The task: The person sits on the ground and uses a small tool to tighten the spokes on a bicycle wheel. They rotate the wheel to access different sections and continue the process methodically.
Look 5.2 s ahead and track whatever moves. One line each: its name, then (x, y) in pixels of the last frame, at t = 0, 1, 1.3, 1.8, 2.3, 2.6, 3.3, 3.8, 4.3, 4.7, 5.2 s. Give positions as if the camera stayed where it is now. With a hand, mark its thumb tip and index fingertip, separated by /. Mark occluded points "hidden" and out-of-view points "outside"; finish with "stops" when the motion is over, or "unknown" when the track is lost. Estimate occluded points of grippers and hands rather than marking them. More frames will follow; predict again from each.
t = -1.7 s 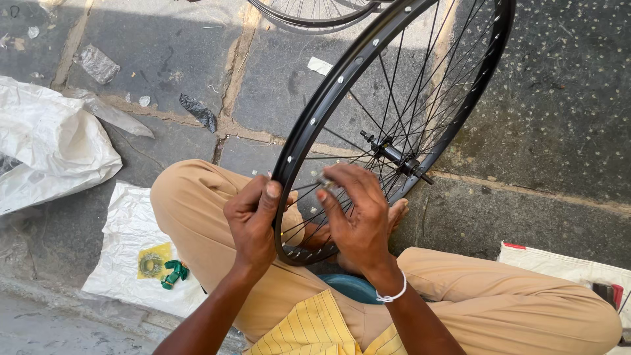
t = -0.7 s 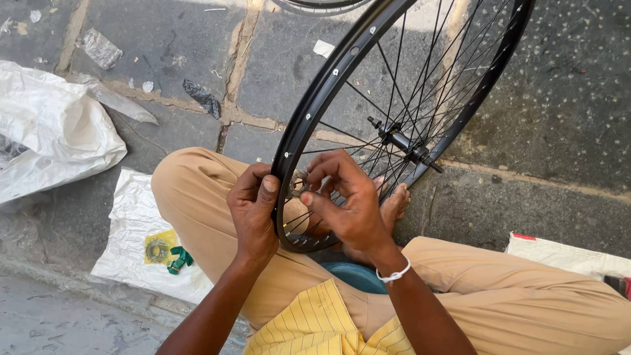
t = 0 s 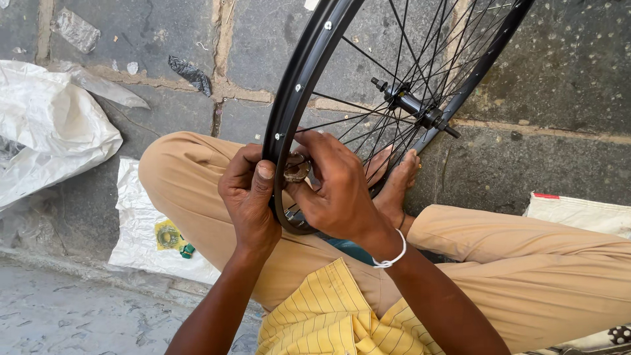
black spoked bicycle wheel: (406, 101) (406, 109) (412, 104) (395, 102) (371, 106) (354, 122) (404, 85) (402, 90) (405, 103) (407, 105) (411, 104)
small round metal spoke wrench: (296, 168) (297, 172) (303, 159) (310, 154) (301, 153) (321, 159) (295, 164) (286, 166) (291, 168) (301, 175) (297, 175)
left hand: (265, 167)/(274, 159) (270, 169)/(278, 163) (274, 163)/(280, 153) (285, 146)/(295, 145) (264, 148)/(291, 153) (263, 141)/(268, 172) (261, 169)/(277, 158) (255, 169)/(267, 159) (260, 171)/(269, 174) (265, 175)/(274, 166) (266, 176)/(272, 168)
right hand: (298, 178)/(293, 142) (295, 179)/(292, 137) (305, 173)/(302, 137) (300, 167)/(308, 155) (293, 180)/(299, 162) (312, 172)/(327, 154) (296, 184)/(297, 145) (295, 178)/(293, 159) (308, 197)/(287, 149) (298, 185)/(301, 153) (300, 187)/(294, 145)

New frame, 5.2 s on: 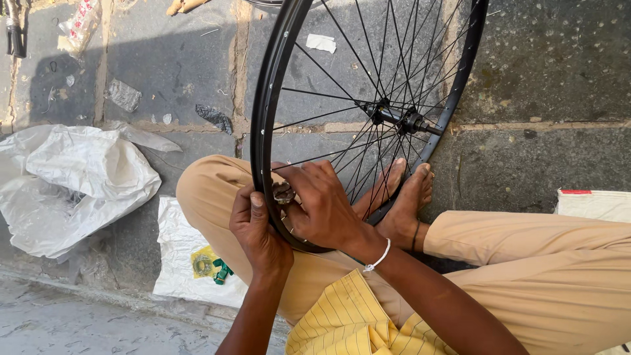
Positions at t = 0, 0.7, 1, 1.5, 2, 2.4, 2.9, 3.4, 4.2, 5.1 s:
black spoked bicycle wheel: (386, 112) (382, 114) (386, 112) (384, 116) (375, 117) (368, 116) (377, 113) (371, 114) (374, 114) (376, 118)
small round metal spoke wrench: (283, 193) (279, 189) (282, 192) (282, 194) (272, 192) (270, 188) (308, 177) (278, 201) (285, 200) (286, 204)
left hand: (255, 197)/(264, 189) (250, 199)/(264, 196) (255, 198)/(261, 189) (255, 198)/(263, 190) (253, 198)/(265, 193) (220, 181)/(251, 178) (257, 194)/(280, 194) (253, 201)/(269, 199) (258, 203)/(272, 196) (260, 206)/(275, 198)
right hand: (289, 204)/(276, 165) (289, 210)/(274, 177) (285, 201)/(274, 160) (287, 207)/(271, 172) (282, 210)/(279, 179) (280, 200)/(275, 185) (307, 194)/(311, 170) (287, 214)/(283, 194) (289, 219)/(281, 187) (289, 212)/(278, 173)

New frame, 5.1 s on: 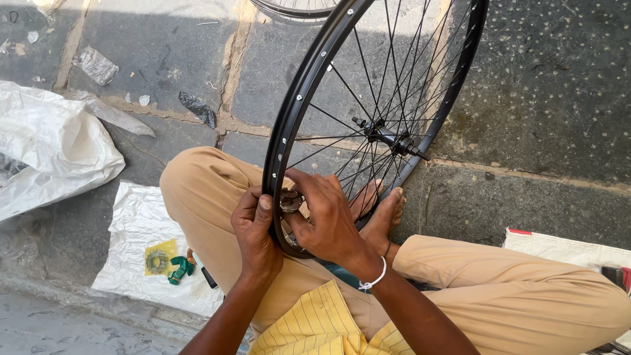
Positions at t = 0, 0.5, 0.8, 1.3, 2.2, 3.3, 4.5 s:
black spoked bicycle wheel: (386, 134) (381, 132) (388, 131) (393, 141) (350, 141) (345, 151) (360, 147)
small round metal spoke wrench: (290, 201) (306, 173) (287, 164) (291, 178) hidden hidden (315, 185)
left hand: (264, 199)/(276, 195) (253, 164)/(259, 170) (257, 169)/(265, 169) (271, 176)/(283, 168) (252, 176)/(289, 173) (296, 157)/(302, 168) (291, 183)/(303, 181)
right hand: (291, 209)/(287, 170) (303, 190)/(315, 163) (297, 199)/(286, 152) (295, 190)/(300, 176) (305, 191)/(311, 167) (323, 186)/(327, 172) (318, 192)/(318, 175)

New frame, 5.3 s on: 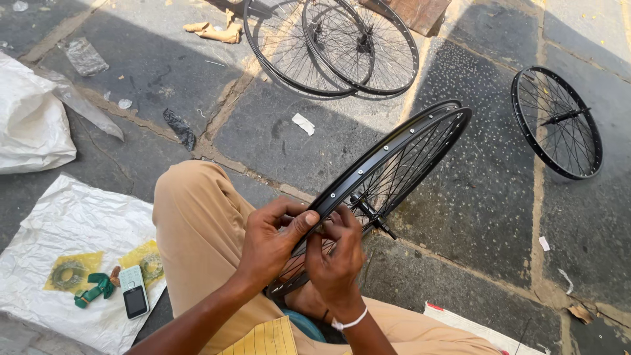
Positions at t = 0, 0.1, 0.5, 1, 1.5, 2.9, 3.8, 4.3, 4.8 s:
small round metal spoke wrench: (321, 229) (316, 235) hidden hidden hidden (352, 230) (339, 232) (339, 239) (342, 242)
left hand: (315, 214)/(316, 208) (313, 218)/(321, 211) (290, 202)/(323, 214) (310, 203)/(327, 199) (325, 255)/(308, 212) (332, 239)/(325, 212) (329, 249)/(322, 212) (336, 249)/(322, 216) (334, 251)/(329, 213)
right hand: (315, 224)/(326, 220) (308, 235)/(323, 228) (319, 236)/(333, 231) (328, 236)/(344, 228) (323, 247)/(321, 212) (340, 236)/(356, 225) (328, 237)/(338, 217) (341, 248)/(345, 223) (338, 239)/(350, 228)

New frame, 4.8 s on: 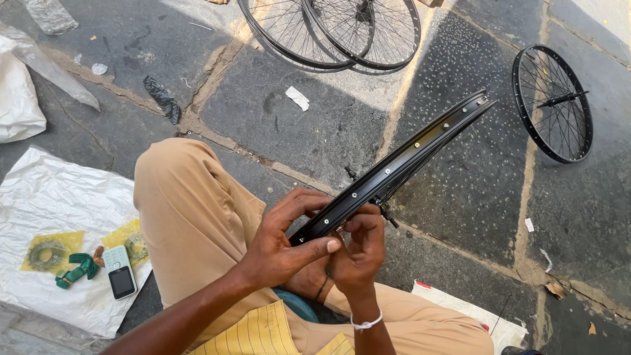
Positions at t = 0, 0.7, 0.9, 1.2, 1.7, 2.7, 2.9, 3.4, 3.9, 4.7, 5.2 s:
small round metal spoke wrench: (342, 233) (336, 229) (335, 228) (344, 225) (336, 208) (324, 224) (320, 225) (338, 224) (340, 206) hidden hidden
left hand: (336, 246)/(330, 203) (336, 243)/(331, 202) (333, 243)/(330, 204) (337, 242)/(332, 206) (326, 234)/(322, 202) (322, 236)/(304, 188) (314, 239)/(311, 193) (326, 242)/(319, 200) (327, 230)/(325, 194) (330, 247)/(330, 212) (337, 246)/(328, 200)
right hand: (338, 230)/(350, 218) (325, 229)/(351, 225) (320, 236)/(340, 226) (323, 226)/(336, 203) (331, 213)/(343, 195) (312, 211)/(331, 206) (313, 228)/(327, 215) (320, 222)/(331, 199) (335, 219)/(353, 201) (318, 231)/(331, 223) (322, 229)/(349, 223)

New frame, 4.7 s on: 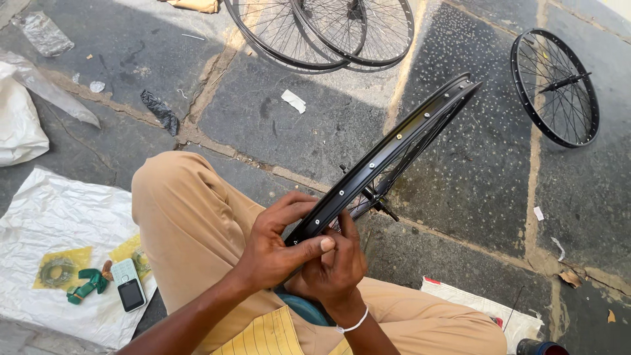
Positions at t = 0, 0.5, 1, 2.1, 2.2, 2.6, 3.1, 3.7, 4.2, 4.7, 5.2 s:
small round metal spoke wrench: hidden hidden hidden hidden hidden (326, 208) (344, 205) (316, 227) (311, 223) (336, 224) hidden
left hand: (331, 244)/(330, 209) (338, 243)/(327, 197) (341, 243)/(334, 195) (336, 242)/(328, 203) (336, 240)/(318, 202) (341, 245)/(324, 203) (324, 199)/(309, 213) (304, 215)/(302, 207) (300, 212)/(297, 209) (318, 243)/(310, 203) (324, 244)/(308, 215)
right hand: (320, 229)/(332, 220) (323, 226)/(351, 219) (325, 235)/(342, 221) (320, 221)/(344, 218) (324, 227)/(340, 220) (318, 228)/(342, 216) (339, 218)/(354, 202) (300, 232)/(307, 200) (309, 236)/(314, 215) (315, 228)/(329, 202) (327, 238)/(329, 219)

